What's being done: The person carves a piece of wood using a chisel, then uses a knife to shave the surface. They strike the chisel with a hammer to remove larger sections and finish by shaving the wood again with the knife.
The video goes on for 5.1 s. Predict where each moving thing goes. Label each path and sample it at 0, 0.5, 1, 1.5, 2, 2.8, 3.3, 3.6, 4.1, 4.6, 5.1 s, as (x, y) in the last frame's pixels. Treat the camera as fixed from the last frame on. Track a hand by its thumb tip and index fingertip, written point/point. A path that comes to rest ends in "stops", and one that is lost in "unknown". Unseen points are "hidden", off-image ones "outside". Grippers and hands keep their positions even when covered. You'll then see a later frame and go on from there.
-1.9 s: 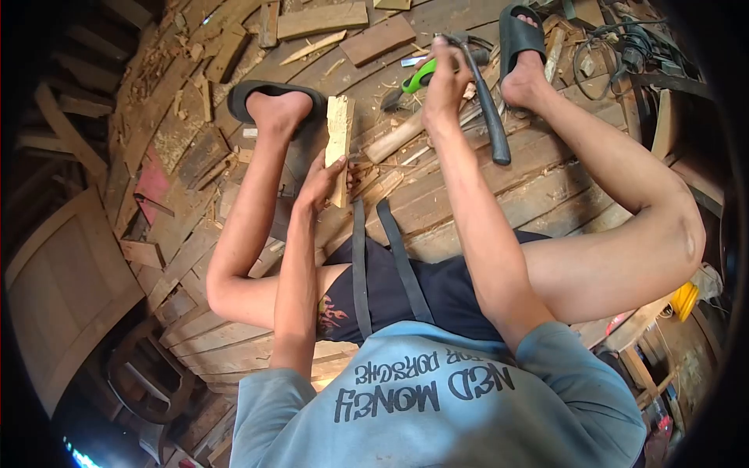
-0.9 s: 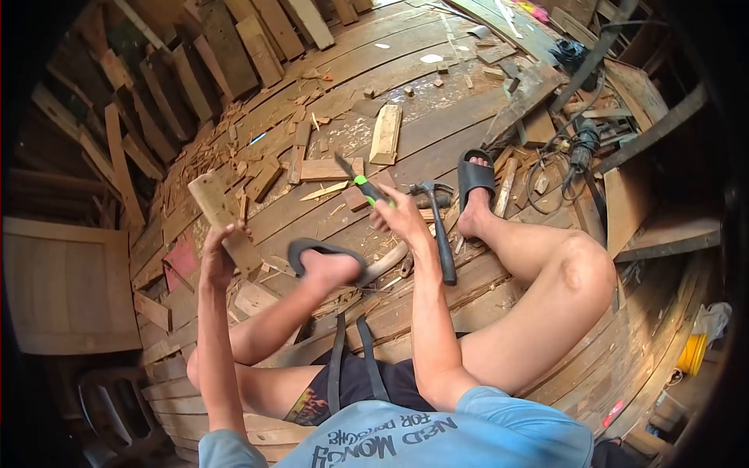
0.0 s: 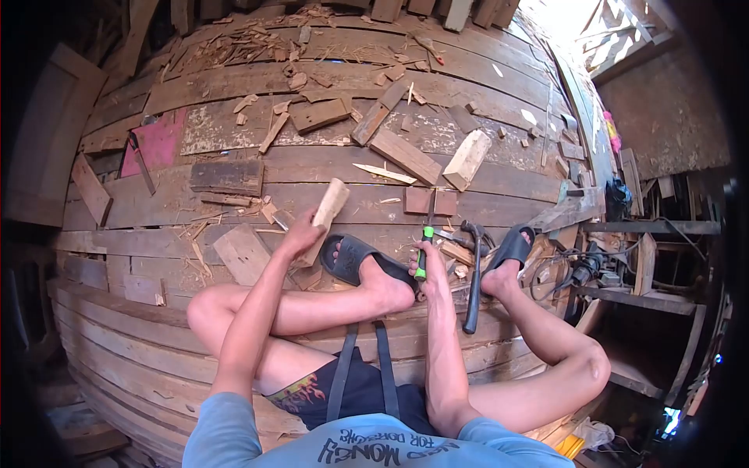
pale wood block: (326, 213) (334, 210) (319, 213) (341, 212) (343, 209) (352, 208) (387, 212) stops
green-handled chisel: (427, 234) (406, 223) (358, 227) (363, 219) (362, 204) (375, 215) (381, 207) (373, 201) (361, 192) (376, 200) (375, 205)
claw hammer: (475, 275) (475, 275) (475, 275) (475, 275) (475, 275) (475, 275) (475, 275) (475, 275) (475, 272) (467, 272) (440, 272)
left hand: (324, 226)/(322, 203) (319, 224)/(322, 204) (291, 236)/(293, 220) (311, 222)/(321, 209) (318, 230)/(320, 208) (321, 227)/(328, 203) (391, 230)/(386, 182) (405, 221)/(404, 200) (384, 192)/(374, 198) (390, 203)/(381, 205) (393, 205)/(382, 208)
right hand: (417, 242)/(414, 246) (409, 247)/(410, 235) (377, 250)/(378, 225) (383, 231)/(382, 216) (383, 212)/(378, 199) (394, 230)/(389, 220) (383, 212)/(390, 197) (401, 201)/(413, 183) (464, 269)/(462, 274) (450, 277)/(451, 282) (423, 291)/(425, 295)

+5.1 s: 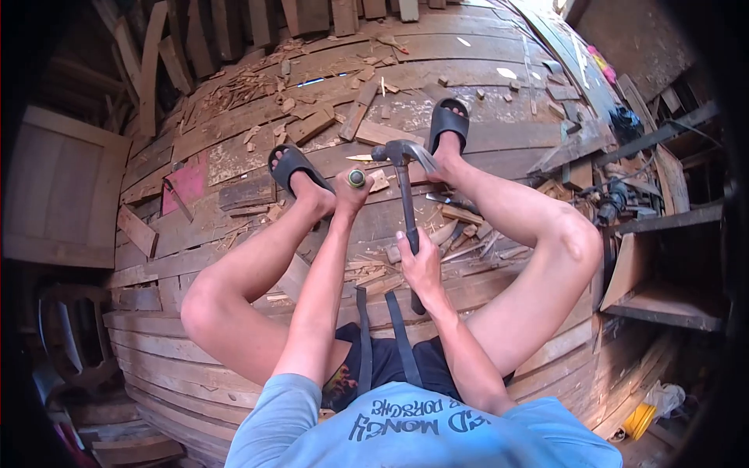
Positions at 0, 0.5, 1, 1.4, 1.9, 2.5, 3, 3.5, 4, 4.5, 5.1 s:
green-handled chisel: (356, 179) (356, 164) (340, 162) (348, 164) (349, 163) (355, 169) (343, 167) (344, 138) (351, 156) (355, 154) (349, 158)
claw hammer: (408, 214) (408, 186) (400, 186) (386, 202) (393, 191) (395, 199) (402, 196) (422, 187) (411, 135) (435, 121) (395, 186)
left hand: (371, 176)/(363, 181) (369, 164)/(362, 169) (355, 160)/(352, 168) (369, 162)/(365, 160) (365, 164)/(356, 170) (372, 164)/(364, 170) (362, 165)/(356, 171) (360, 145)/(356, 152) (367, 158)/(360, 165) stops
right hand: (399, 235)/(406, 242) (405, 217)/(417, 218) (399, 206)/(410, 211) (398, 222)/(407, 224) (401, 204)/(409, 204) (404, 218)/(413, 217) (409, 216)/(415, 214) (419, 211)/(427, 217) (407, 167)/(415, 161) (419, 153)/(426, 158) (409, 190)/(416, 188)

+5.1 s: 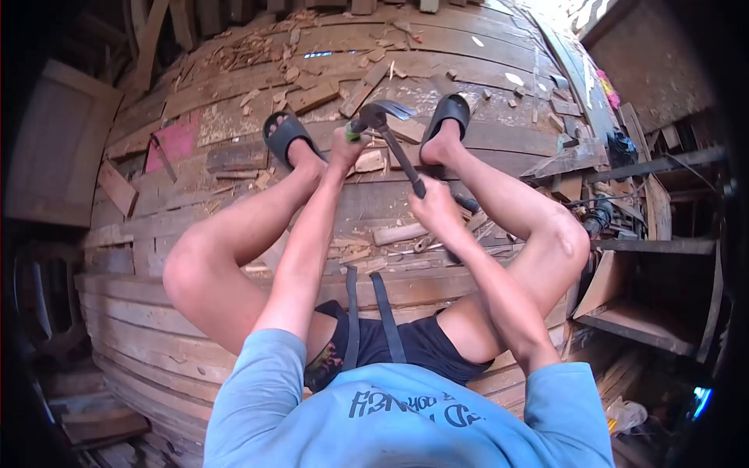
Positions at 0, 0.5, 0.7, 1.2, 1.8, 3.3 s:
claw hammer: (406, 166) (412, 133) (417, 146) (406, 153) (445, 149) (441, 158)
right hand: (417, 173)/(423, 172) (416, 155)/(419, 157) (418, 166)/(421, 165) (416, 179)/(415, 168) (431, 154)/(433, 155) (422, 161)/(431, 162)

